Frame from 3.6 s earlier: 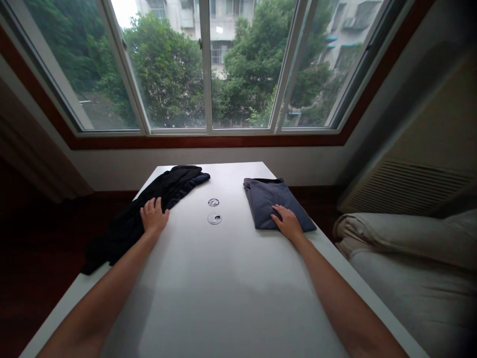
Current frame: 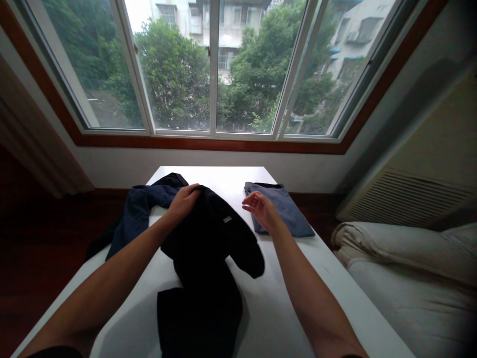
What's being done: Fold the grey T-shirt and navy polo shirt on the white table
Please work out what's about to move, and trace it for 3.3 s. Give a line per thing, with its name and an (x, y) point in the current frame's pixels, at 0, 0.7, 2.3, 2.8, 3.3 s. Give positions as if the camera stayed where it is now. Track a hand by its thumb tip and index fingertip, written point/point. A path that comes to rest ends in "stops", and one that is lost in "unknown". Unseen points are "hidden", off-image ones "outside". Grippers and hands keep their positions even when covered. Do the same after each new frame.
black T-shirt: (205, 259) (191, 268) hidden hidden outside
left hand: (203, 191)/(205, 197) (181, 191)/(185, 194) unknown
right hand: (256, 194)/(250, 200) (227, 221)/(224, 219) unknown

